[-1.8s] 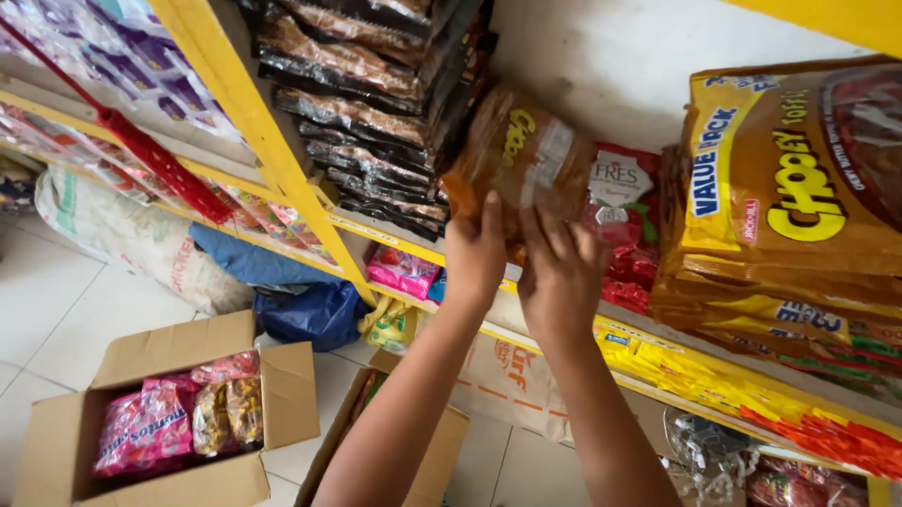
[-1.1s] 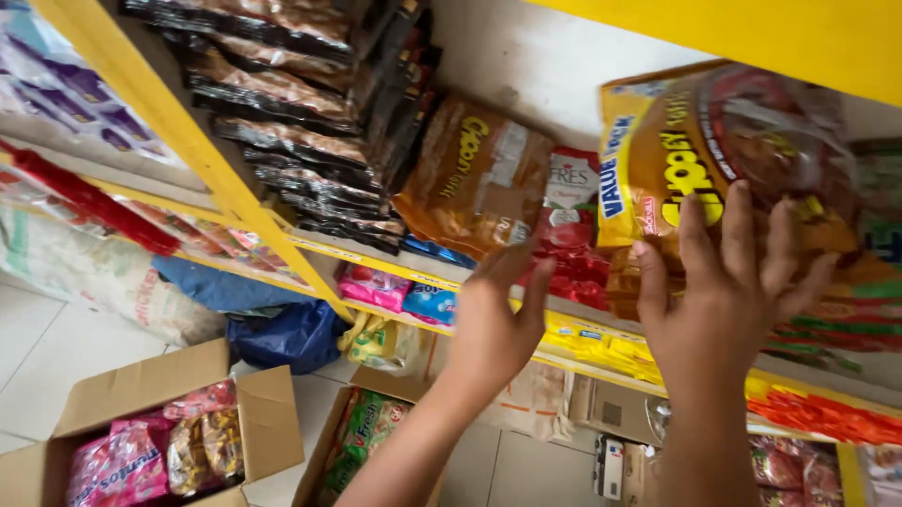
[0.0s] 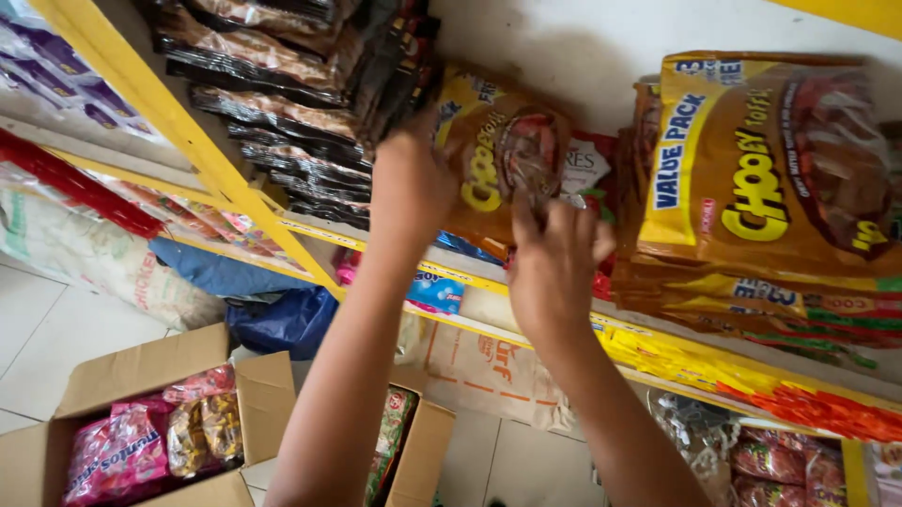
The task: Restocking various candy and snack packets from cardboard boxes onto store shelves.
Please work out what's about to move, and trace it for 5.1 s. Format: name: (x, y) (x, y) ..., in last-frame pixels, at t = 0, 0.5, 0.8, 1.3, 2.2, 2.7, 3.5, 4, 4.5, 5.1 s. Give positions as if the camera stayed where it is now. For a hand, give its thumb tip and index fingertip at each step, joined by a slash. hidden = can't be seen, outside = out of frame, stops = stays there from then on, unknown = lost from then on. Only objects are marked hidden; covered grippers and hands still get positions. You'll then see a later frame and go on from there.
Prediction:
brown Chooey toffee value pack: (764, 162) (764, 162) (754, 160) (733, 132) (510, 124) (492, 128) hidden hidden hidden hidden
brown Chooey toffee value pack: hidden hidden hidden hidden (660, 139) (667, 153) (608, 111) (566, 156) hidden hidden
left hand: (449, 144)/(449, 128) (514, 191)/(514, 160) (642, 185)/(632, 167) (644, 145)/(632, 127) (483, 158)/(485, 119) (619, 204)/(605, 195) (544, 134)/(508, 73) (521, 214)/(529, 148) (368, 486)/(361, 480) (392, 451)/(381, 450)
right hand: (527, 248)/(521, 186) (610, 253)/(626, 198) (792, 243)/(847, 205) (793, 200)/(832, 164) (637, 194)/(646, 143) (729, 186)/(742, 170) (687, 162)/(702, 148) (567, 246)/(605, 192) (467, 404)/(460, 390) (409, 401)/(401, 382)

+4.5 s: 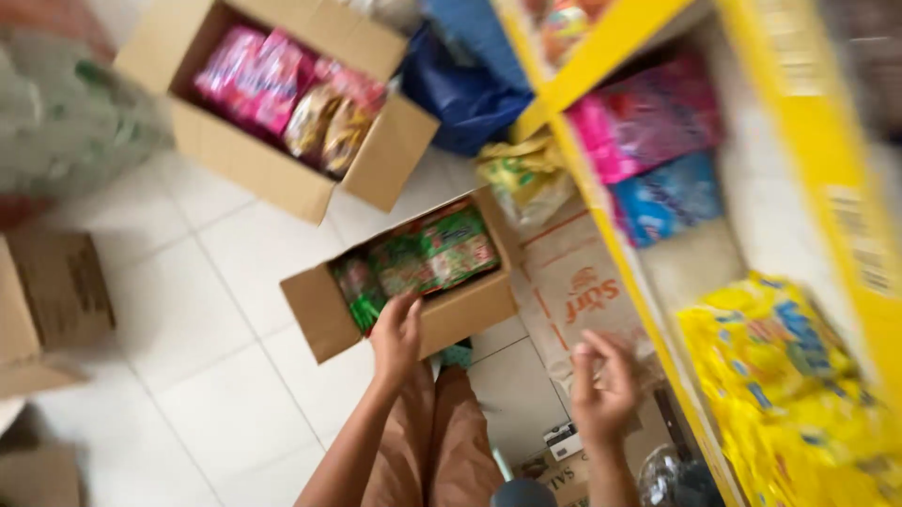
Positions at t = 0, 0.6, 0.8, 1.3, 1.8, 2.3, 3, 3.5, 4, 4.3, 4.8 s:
green VFresh gum bag: hidden (445, 215) (447, 213) (449, 237) (465, 250) (575, 331) outside outside outside outside outside
left hand: (421, 304)/(416, 292) (424, 271)/(415, 260) (443, 254)/(428, 247) (434, 270)/(430, 262) (441, 303)/(430, 270) (505, 381)/(514, 323) outside/(702, 446) outside outside outside outside
right hand: (585, 347)/(591, 332) (470, 249)/(477, 229) (472, 233)/(479, 214) (478, 251)/(485, 248) (501, 283)/(508, 279) (601, 386)/(608, 379) outside outside outside outside outside

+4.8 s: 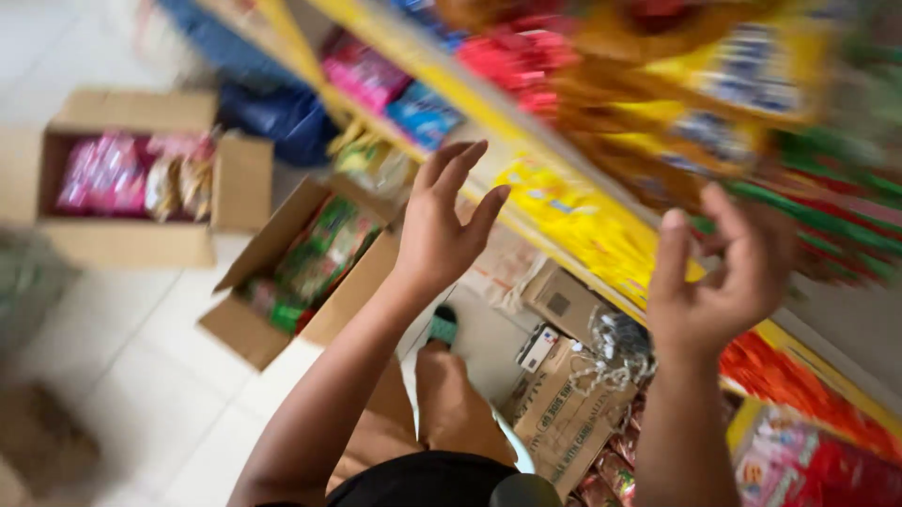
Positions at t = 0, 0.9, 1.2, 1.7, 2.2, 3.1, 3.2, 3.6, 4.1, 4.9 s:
green VFresh gum bag: (338, 228) (338, 228) (353, 266) (365, 282) (337, 269) (789, 179) (853, 145) (821, 87) (700, 22) (700, 22)
left hand: (499, 192)/(479, 145) (344, 326)/(348, 328) (377, 306)/(376, 303) (379, 325)/(367, 319) (344, 331)/(334, 308) (607, 249)/(622, 174) (675, 202)/(695, 122) (764, 152)/(771, 86) (547, 194)/(547, 153) (274, 362)/(284, 357)
right hand: (677, 214)/(709, 195) (362, 283)/(361, 272) (388, 277)/(387, 258) (401, 298)/(405, 293) (383, 293)/(388, 290) (803, 310)/(830, 305) (880, 262)/outside (882, 167)/outside (891, 280)/outside (311, 309)/(311, 301)

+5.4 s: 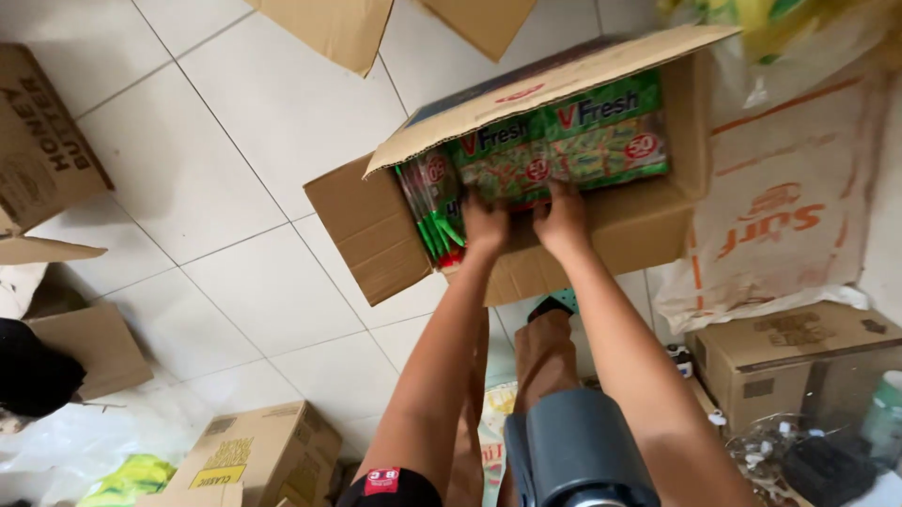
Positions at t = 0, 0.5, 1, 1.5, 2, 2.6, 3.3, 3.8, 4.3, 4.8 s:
green VFresh gum bag: (502, 159) (512, 175) (531, 182) (797, 387) outside outside outside outside stops
left hand: (500, 197)/(472, 181) (510, 198)/(482, 205) (518, 227)/(509, 205) (727, 497)/(746, 463) outside outside outside outside (543, 381)/(542, 351) (452, 268)/(439, 254)
right hand: (540, 205)/(549, 178) (529, 200)/(553, 188) (565, 231)/(588, 214) outside outside outside outside outside outside (521, 270)/(524, 262)

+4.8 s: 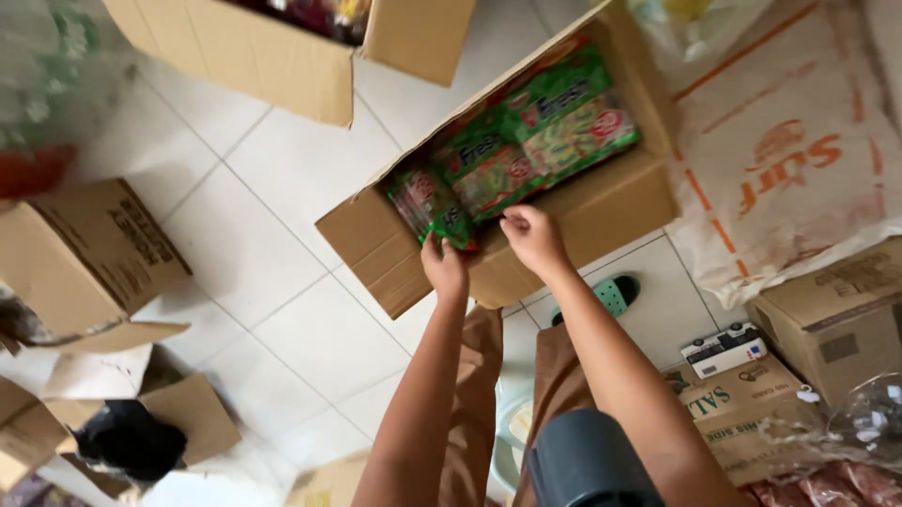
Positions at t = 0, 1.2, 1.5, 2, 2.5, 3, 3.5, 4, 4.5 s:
green VFresh gum bag: (486, 166) (490, 176) (523, 180) (872, 360) outside hidden hidden hidden hidden
left hand: (444, 236)/(433, 227) (490, 204)/(485, 201) (498, 226)/(492, 222) (744, 369)/(756, 347) outside unknown
right hand: (504, 219)/(507, 213) (520, 173)/(534, 162) (556, 208)/(564, 193) (837, 431)/outside outside outside outside outside (840, 338)/(876, 314)

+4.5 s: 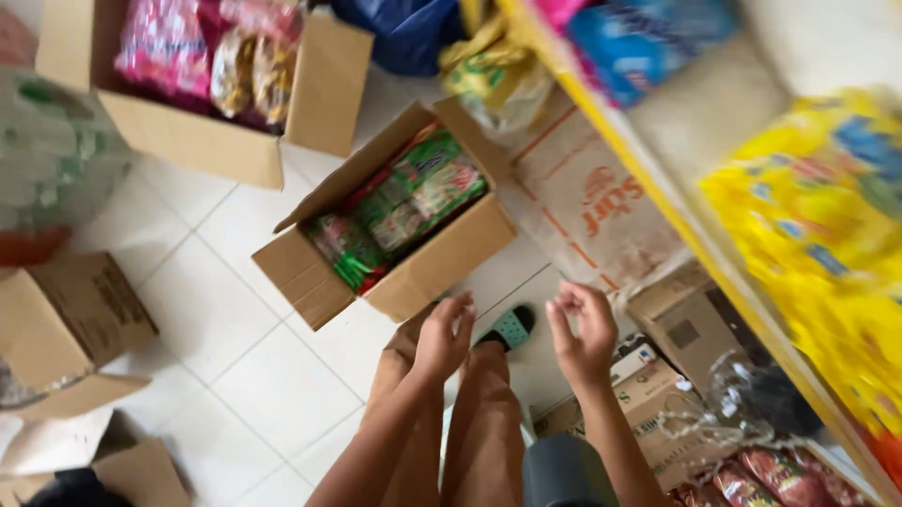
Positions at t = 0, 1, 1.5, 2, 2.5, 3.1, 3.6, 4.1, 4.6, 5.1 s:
green VFresh gum bag: (440, 175) (442, 163) (437, 170) (489, 164) (808, 350) outside outside outside hidden hidden
left hand: (474, 312)/(472, 297) (450, 213)/(447, 208) (444, 235)/(437, 227) (455, 226)/(451, 204) (605, 333)/(616, 286) outside outside outside (625, 196)/(636, 160) (382, 226)/(383, 218)
right hand: (552, 305)/(564, 286) (472, 194)/(485, 174) (463, 203)/(468, 193) (513, 224)/(528, 209) (713, 399)/(740, 393) outside outside outside (861, 346)/(861, 356) (476, 190)/(487, 180)

